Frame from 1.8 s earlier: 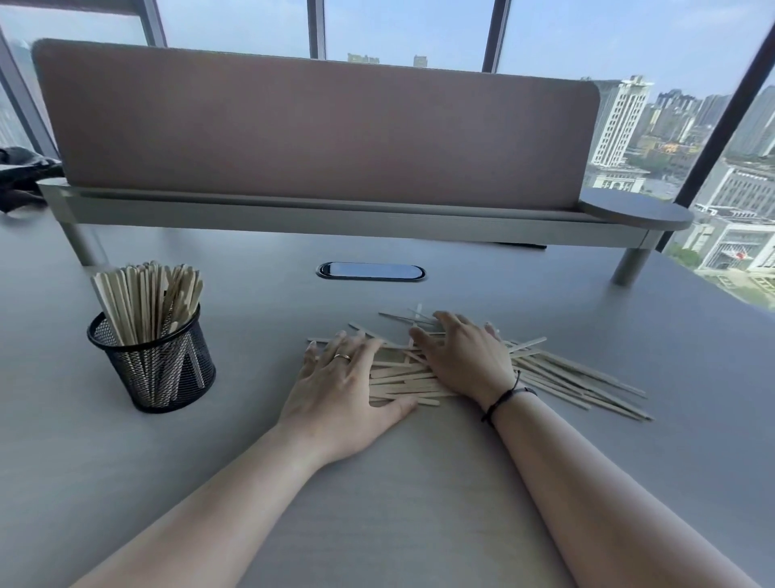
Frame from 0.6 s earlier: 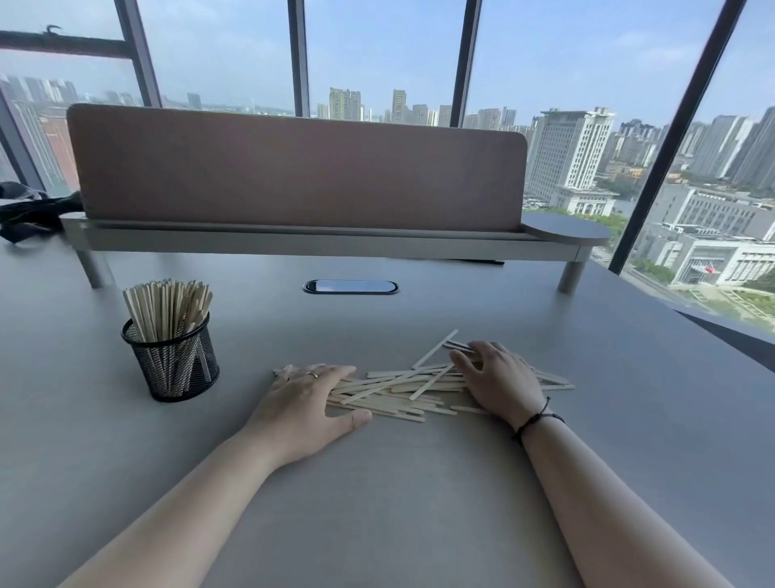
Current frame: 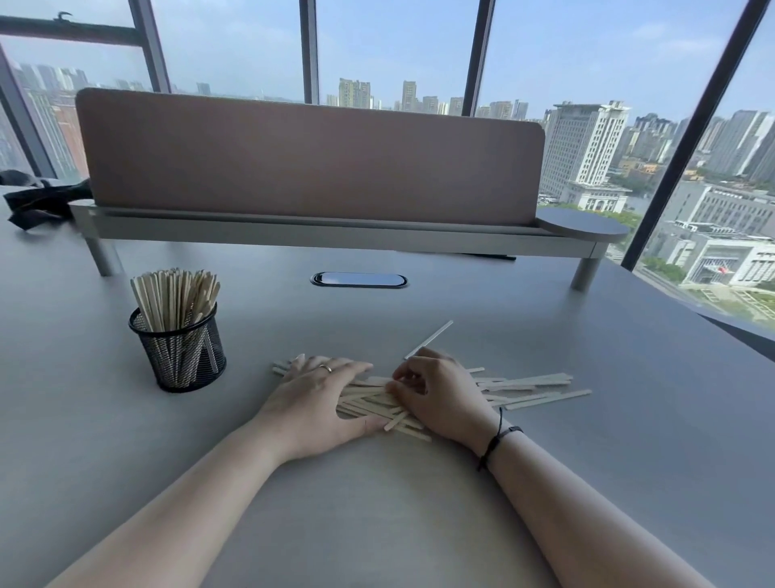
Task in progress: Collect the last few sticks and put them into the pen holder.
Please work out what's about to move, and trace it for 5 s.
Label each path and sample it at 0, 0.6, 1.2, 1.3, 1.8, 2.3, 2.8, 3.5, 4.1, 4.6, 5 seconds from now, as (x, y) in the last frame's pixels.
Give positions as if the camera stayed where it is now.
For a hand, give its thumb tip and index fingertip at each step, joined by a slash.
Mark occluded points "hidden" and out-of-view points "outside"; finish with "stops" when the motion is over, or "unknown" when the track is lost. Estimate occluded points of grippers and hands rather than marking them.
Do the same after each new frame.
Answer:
bundle of wooden sticks: (360, 398) (351, 395) (348, 397) (351, 397) (375, 394) (370, 397) (368, 395) (373, 390) (373, 396) (357, 374) (287, 339)
bundle of wooden sticks: (478, 390) (451, 392) (461, 392) (452, 394) (426, 399) (416, 407) (414, 413) (406, 422) (402, 415) stops
left hand: (388, 420)/(372, 363) (367, 412)/(349, 357) (363, 433)/(346, 358) (367, 436)/(350, 357) (408, 439)/(381, 350) (404, 441)/(373, 351) (399, 413)/(375, 349) (376, 392)/(371, 370) (411, 408)/(368, 389) (373, 390)/(338, 386) (317, 325)/(285, 364)
right hand: (390, 384)/(394, 381) (413, 359)/(436, 365) (473, 391)/(494, 358) (450, 392)/(475, 360) (397, 391)/(425, 371) (380, 390)/(397, 375) (378, 386)/(383, 375) (372, 393)/(385, 359) (395, 372)/(410, 340) (454, 357)/(470, 355) (416, 370)/(434, 347)

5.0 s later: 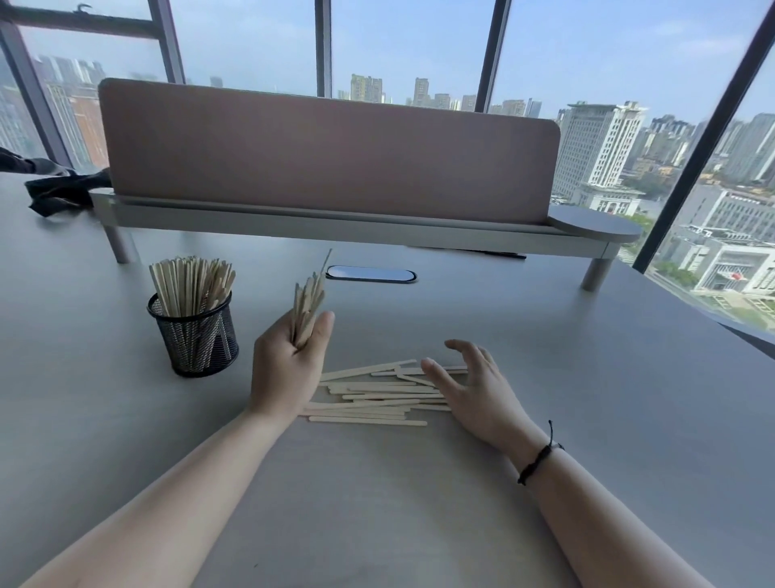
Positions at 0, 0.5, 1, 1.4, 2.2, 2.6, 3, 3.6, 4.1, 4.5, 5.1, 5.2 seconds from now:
bundle of wooden sticks: (300, 327) (292, 339) (309, 338) (301, 334) (285, 331) (285, 332) (287, 332) (288, 332) (280, 330) (274, 329) stops
bundle of wooden sticks: (375, 396) (375, 396) (359, 396) (357, 392) (353, 404) (354, 403) (358, 402) (359, 396) (357, 396) (354, 397) (372, 385) (376, 382)
left hand: (329, 315)/(298, 352) (318, 315)/(292, 351) (333, 322)/(306, 363) (326, 315)/(304, 361) (311, 309)/(284, 353) (311, 308)/(284, 354) (313, 309)/(284, 354) (315, 308)/(287, 352) (303, 304)/(295, 354) (295, 304)/(286, 348) (286, 299)/(278, 340) (291, 300)/(284, 343)
right hand: (425, 362)/(443, 342) (416, 368)/(436, 348) (349, 404)/(371, 340) (344, 416)/(360, 362) (341, 421)/(364, 389) (342, 417)/(364, 389) (341, 409)/(372, 398) (347, 399)/(370, 396) (335, 402)/(371, 400) (333, 405)/(366, 401) (356, 393)/(379, 385) (359, 387)/(376, 374)

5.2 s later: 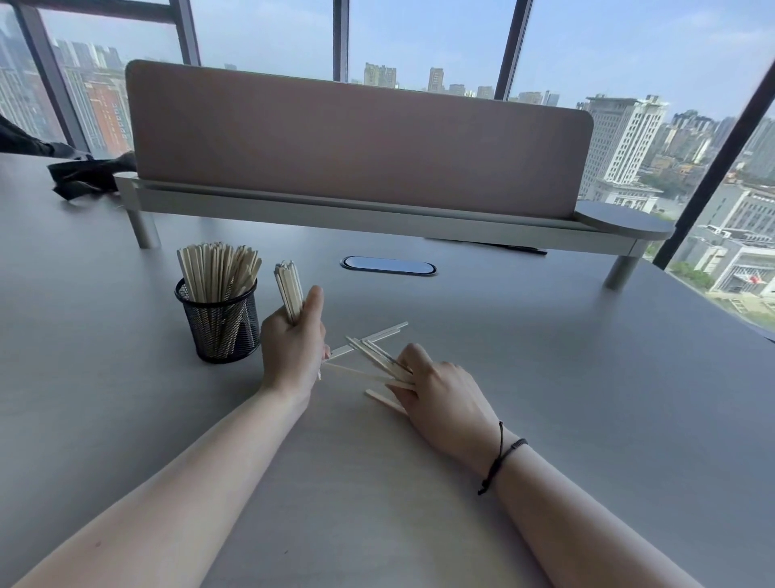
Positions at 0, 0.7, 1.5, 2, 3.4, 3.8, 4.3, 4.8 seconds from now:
bundle of wooden sticks: (295, 315) (384, 390) (382, 367) (348, 334) (270, 287) (148, 200) (195, 273) hidden
bundle of wooden sticks: (400, 375) (467, 332) (496, 332) (465, 360) (334, 343) (205, 208) (218, 273) hidden
left hand: (317, 289)/(310, 332) (420, 420)/(408, 390) (377, 366)/(389, 362) (381, 313)/(372, 361) (307, 250)/(296, 308) (161, 157)/(190, 212) (196, 219)/(202, 260) (171, 203)/(203, 200)
right hand: (385, 379)/(401, 366) (430, 308)/(461, 355) (472, 293)/(476, 348) (443, 308)/(460, 360) (307, 285)/(327, 342) (165, 130)/(194, 193) (186, 202)/(193, 222) (225, 230)/(226, 234)

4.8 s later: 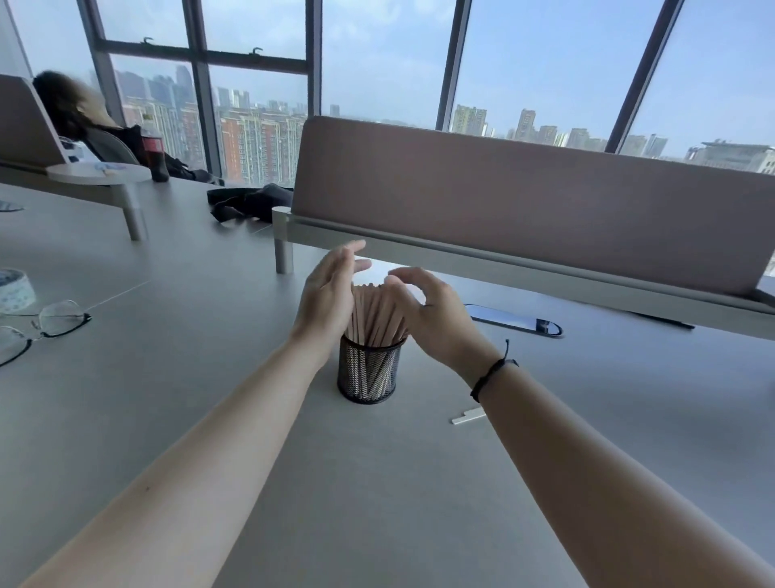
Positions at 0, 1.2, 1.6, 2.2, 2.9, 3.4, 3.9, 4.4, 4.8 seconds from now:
black mesh pen holder: (369, 366) (456, 414) (471, 412) (468, 412) (468, 412) (473, 423) (472, 426) (479, 406) (487, 421)
pair of wooden sticks: (487, 411) (494, 454) (497, 457) (496, 475) (507, 438) (498, 322) hidden hidden hidden
left hand: (346, 250)/(370, 248) (460, 333)/(455, 318) (508, 399)/(480, 362) (502, 414)/(469, 365) (494, 420)/(468, 366) (502, 435)/(470, 362) (491, 433)/(477, 372) (516, 434)/(514, 381) (520, 440)/(471, 374)
right hand: (391, 280)/(386, 281) (508, 458)/(510, 460) (507, 450)/(501, 448) (510, 469)/(501, 471) (520, 441)/(534, 454) (504, 272)/(502, 306) (485, 348)/(493, 309) (437, 379)/(521, 312) (458, 349)/(468, 344)

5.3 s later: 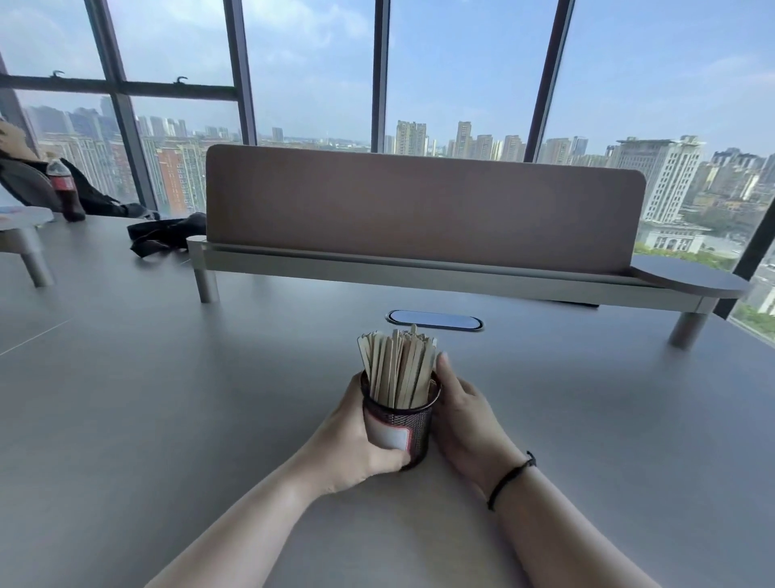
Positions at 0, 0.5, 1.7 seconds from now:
black mesh pen holder: (398, 424) (369, 400) (353, 312)
left hand: (409, 457)/(395, 382) (391, 432)/(353, 386) (342, 332)/(333, 314)
right hand: (431, 354)/(398, 371) (364, 430)/(378, 390) (342, 327)/(368, 318)

